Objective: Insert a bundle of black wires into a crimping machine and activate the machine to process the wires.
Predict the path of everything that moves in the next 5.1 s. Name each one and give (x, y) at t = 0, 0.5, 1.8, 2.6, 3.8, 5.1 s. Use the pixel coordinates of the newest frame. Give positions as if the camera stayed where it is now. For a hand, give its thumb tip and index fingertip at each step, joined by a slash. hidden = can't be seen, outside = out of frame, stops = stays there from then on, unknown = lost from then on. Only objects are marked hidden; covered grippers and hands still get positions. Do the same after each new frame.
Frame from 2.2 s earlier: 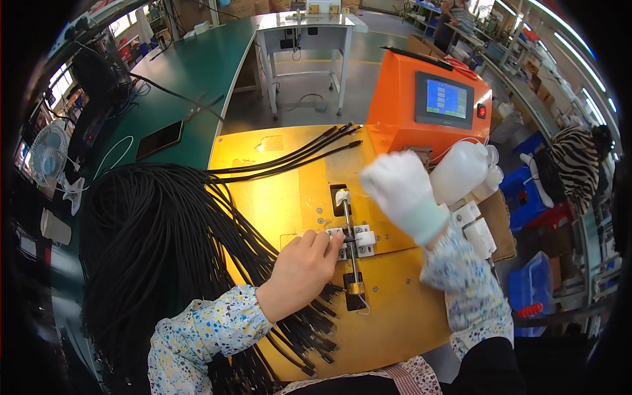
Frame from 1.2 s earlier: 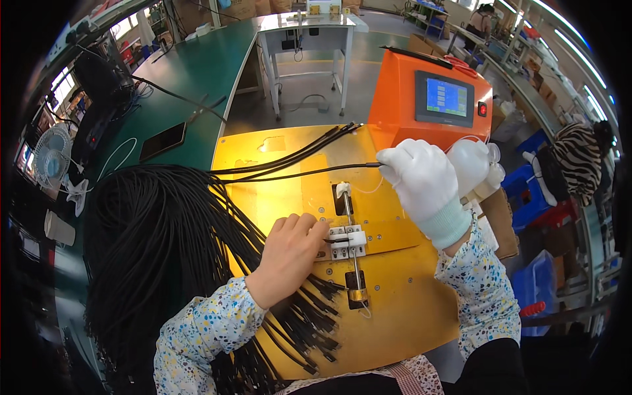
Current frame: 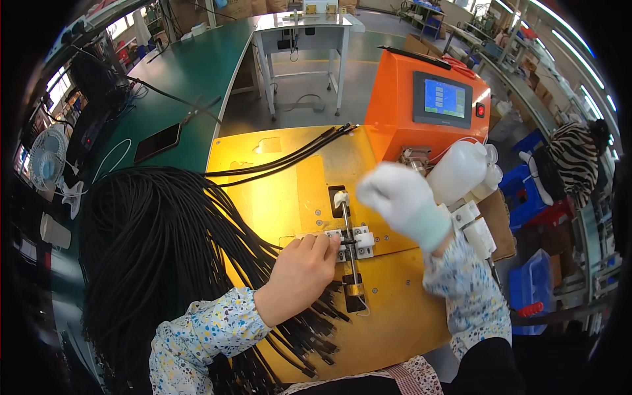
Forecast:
black cable with connector: (283, 168) (277, 171) (266, 227) (262, 229) hidden hidden
black cable with connector: (281, 164) (281, 164) (281, 164) (281, 175) (345, 243) (333, 244)
black cable with connector: (279, 161) (279, 161) (279, 161) (279, 161) (279, 161) (299, 194)
left hand: (323, 260)/(334, 238) (323, 262)/(333, 240) (320, 263)/(335, 242) (316, 260)/(333, 241) (315, 257)/(334, 241) (311, 251)/(317, 238)
right hand: (366, 196)/(366, 191) (339, 142)/(339, 142) (366, 196)/(364, 190) (349, 130)/(351, 133) (361, 244)/(360, 237) (414, 192)/(414, 179)

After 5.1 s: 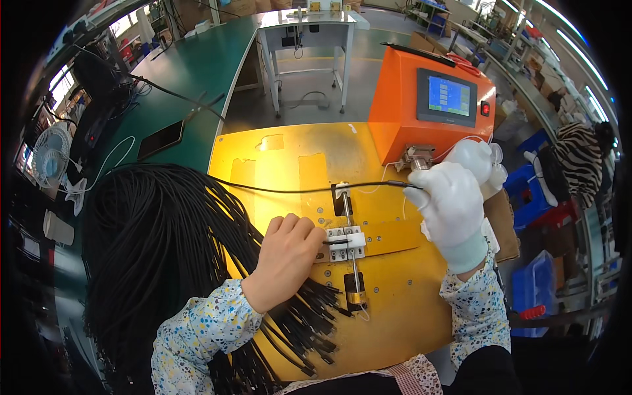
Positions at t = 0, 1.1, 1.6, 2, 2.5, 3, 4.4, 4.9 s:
black cable with connector: (298, 192) (243, 207) (251, 212) (263, 223) (271, 234) (272, 233) (276, 245) (250, 210)
left hand: (312, 249)/(319, 236) (315, 261)/(335, 239) (304, 252)/(329, 237) (317, 266)/(342, 251) (338, 271)/(337, 273) (337, 271)/(336, 274) (345, 281)/(346, 277) (312, 249)/(310, 248)
right hand: (417, 191)/(416, 178) (379, 242)/(381, 234) (380, 241)/(384, 232) (364, 263)/(368, 244) (363, 257)/(365, 262) (366, 260)/(368, 268) (359, 274)/(363, 282) (373, 227)/(377, 222)

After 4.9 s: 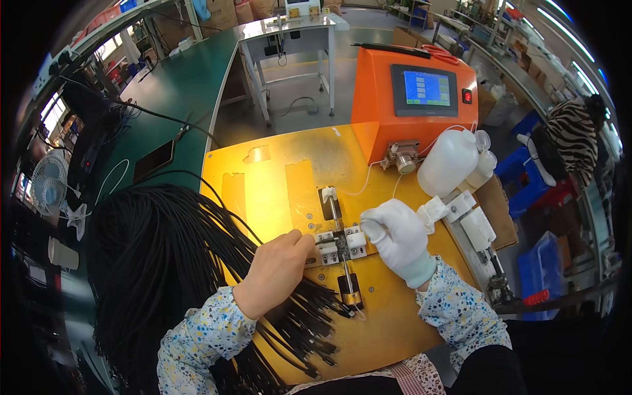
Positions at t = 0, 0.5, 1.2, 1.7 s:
black cable with connector: (242, 221) (243, 212) (241, 208) (262, 250)
left hand: (306, 254)/(304, 253) (311, 261)/(297, 265) (292, 255)/(298, 255) (308, 298)/(311, 288)
right hand: (363, 227)/(367, 221) (364, 242)/(366, 232) (366, 242)/(370, 227) (316, 304)/(317, 280)

